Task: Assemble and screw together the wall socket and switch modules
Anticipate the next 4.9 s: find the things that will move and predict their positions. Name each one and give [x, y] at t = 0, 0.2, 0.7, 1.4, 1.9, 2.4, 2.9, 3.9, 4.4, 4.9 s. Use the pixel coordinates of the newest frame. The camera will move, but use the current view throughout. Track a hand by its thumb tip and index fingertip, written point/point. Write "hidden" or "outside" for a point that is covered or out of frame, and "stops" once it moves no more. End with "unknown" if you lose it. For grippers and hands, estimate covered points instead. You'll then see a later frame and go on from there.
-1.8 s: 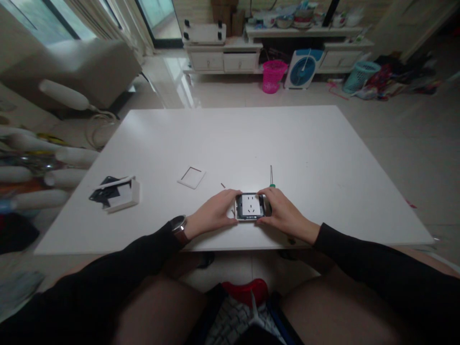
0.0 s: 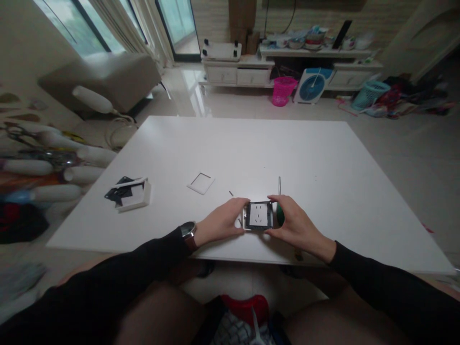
left hand: [245, 229]/[253, 205] [245, 229]/[253, 206] [245, 229]/[253, 205] [246, 231]/[255, 206] [248, 232]/[255, 207] [248, 231]/[255, 207] [246, 232]/[253, 209] [247, 236]/[253, 206] [220, 210]/[221, 211] [226, 238]/[224, 236]
right hand: [268, 227]/[266, 199] [268, 227]/[267, 200] [268, 227]/[267, 200] [262, 231]/[262, 209] [264, 229]/[259, 206] [265, 230]/[260, 208] [265, 230]/[261, 210] [263, 233]/[260, 211] [259, 232]/[254, 212] [273, 211]/[269, 204]

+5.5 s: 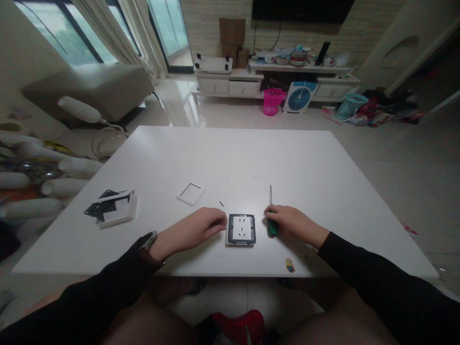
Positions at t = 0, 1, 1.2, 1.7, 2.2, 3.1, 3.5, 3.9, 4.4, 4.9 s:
green-handled screwdriver: [272, 212] [286, 210] [280, 211] [277, 217] [276, 218] [282, 213] [277, 206] [255, 193] [242, 199] [245, 203]
small metal screw: hidden [225, 216] [224, 219] [223, 228] [227, 232] [236, 231] [247, 236] [265, 243] [251, 230] [255, 231]
left hand: [228, 229]/[223, 234] [229, 230]/[230, 223] [229, 231]/[231, 226] [228, 236]/[231, 233] [232, 239]/[236, 236] [239, 239]/[241, 225] [274, 224]/[276, 207] [269, 201]/[260, 177] [253, 209]/[245, 189] [258, 215]/[247, 194]
right hand: [278, 221]/[268, 225] [289, 213]/[299, 198] [284, 214]/[293, 200] [280, 217]/[290, 205] [279, 218]/[290, 207] [280, 213]/[297, 202] [261, 218]/[276, 196] [276, 209]/[280, 194] [250, 249]/[249, 217] [250, 249]/[249, 218]

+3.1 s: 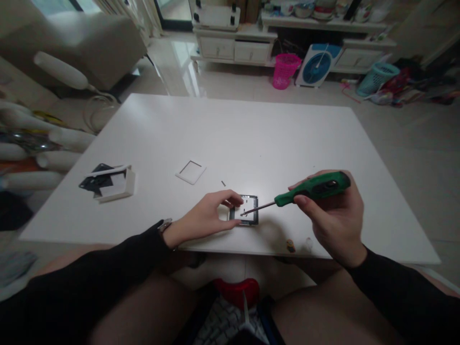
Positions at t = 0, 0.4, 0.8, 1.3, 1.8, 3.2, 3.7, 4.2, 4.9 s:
green-handled screwdriver: [295, 196] [291, 186] [265, 170] [248, 177] [251, 182] [255, 184] [256, 186] [257, 186] [262, 192]
small metal screw: [241, 215] [249, 214] [259, 213] [253, 209] [260, 213] hidden hidden hidden hidden
left hand: [240, 220]/[243, 206] [283, 207]/[287, 188] [282, 181]/[271, 152] [260, 190]/[251, 166] [265, 197]/[254, 172] [267, 197]/[257, 177] [268, 198]/[257, 179] [270, 200]/[261, 180] [267, 206]/[265, 189]
right hand: [291, 195]/[312, 184] [270, 201]/[291, 175] [286, 191]/[291, 175] [251, 230]/[251, 198] [251, 230]/[252, 200] [246, 232]/[247, 197] [246, 232]/[248, 199] [246, 231]/[246, 197] [246, 232]/[246, 195]

